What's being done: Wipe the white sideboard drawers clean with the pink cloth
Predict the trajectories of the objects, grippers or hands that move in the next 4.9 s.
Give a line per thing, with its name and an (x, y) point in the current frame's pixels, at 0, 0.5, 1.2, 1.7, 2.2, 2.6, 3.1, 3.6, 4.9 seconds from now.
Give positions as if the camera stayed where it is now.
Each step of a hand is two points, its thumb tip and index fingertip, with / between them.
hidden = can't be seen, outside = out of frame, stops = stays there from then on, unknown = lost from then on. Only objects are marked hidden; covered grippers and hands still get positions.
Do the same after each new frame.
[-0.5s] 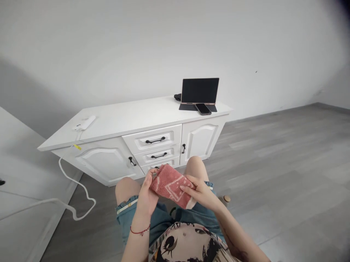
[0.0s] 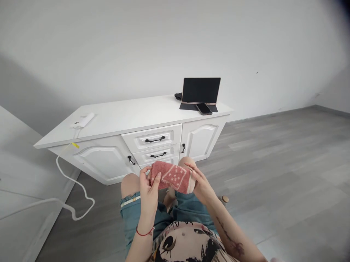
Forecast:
pink patterned cloth: (172, 178) (176, 177) (171, 179) (170, 178) (166, 176) (165, 176) (168, 176) (166, 178) hidden
white drawer with black handle: (154, 138) (154, 138) (154, 138) (154, 138) (154, 138) (154, 138) (154, 138) (154, 138) (156, 151)
left hand: (160, 173)/(152, 168) (160, 171)/(158, 173) (159, 178)/(156, 169) (161, 180)/(159, 177) (155, 172)/(154, 171) (153, 170)/(153, 167) (161, 171)/(155, 162) (156, 170)/(152, 167) (157, 157)/(155, 160)
right hand: (190, 171)/(185, 164) (186, 175)/(187, 163) (182, 166)/(182, 167) (179, 163)/(179, 164) unknown

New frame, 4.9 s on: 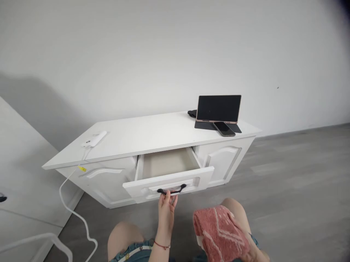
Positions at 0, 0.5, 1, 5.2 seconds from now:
pink patterned cloth: hidden (193, 172) (160, 186) (174, 157)
white drawer with black handle: (170, 182) (170, 199) stops
left hand: (171, 191)/(169, 193) (172, 210)/(170, 209) (171, 211)/(171, 210) (170, 211)/(170, 212)

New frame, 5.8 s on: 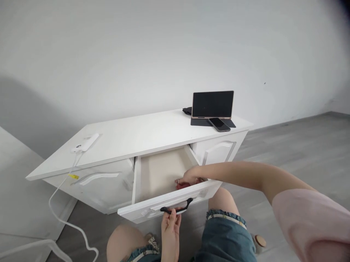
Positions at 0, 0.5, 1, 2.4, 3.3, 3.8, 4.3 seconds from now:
pink patterned cloth: (183, 185) (177, 186) (209, 160) (174, 203) (152, 211) (139, 216) (189, 191)
left hand: (173, 210)/(173, 209) (174, 210)/(173, 209) (174, 211)/(174, 211) (179, 216)/(173, 210) (177, 224)/(172, 214) (126, 252)/outside (177, 210)/(174, 204)
right hand: (194, 188)/(181, 186) (188, 189)/(176, 191) (221, 168)/(210, 158) (175, 212)/(172, 213) unknown

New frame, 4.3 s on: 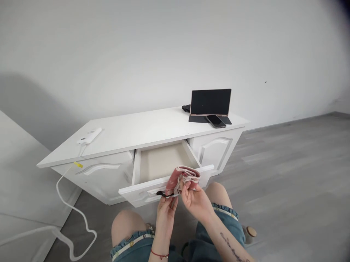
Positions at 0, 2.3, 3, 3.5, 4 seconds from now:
pink patterned cloth: (182, 179) hidden (181, 208) stops
white drawer with black handle: (168, 185) (163, 155) stops
left hand: (171, 196)/(169, 191) (175, 176)/(181, 180) (171, 204)/(169, 198) (176, 200)/(170, 192) unknown

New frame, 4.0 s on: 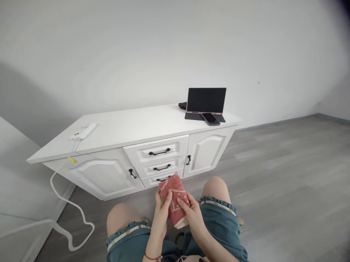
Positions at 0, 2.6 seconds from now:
pink patterned cloth: (176, 199) (199, 161)
white drawer with black handle: (161, 167) (163, 175)
right hand: (178, 199)/(177, 194) (196, 159)/(199, 160)

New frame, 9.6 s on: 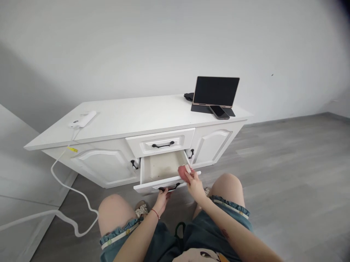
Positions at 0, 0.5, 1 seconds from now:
pink patterned cloth: (185, 172) (139, 182) (164, 178)
right hand: (190, 183)/(184, 172) (141, 193)/(138, 182) (169, 187)/(163, 178)

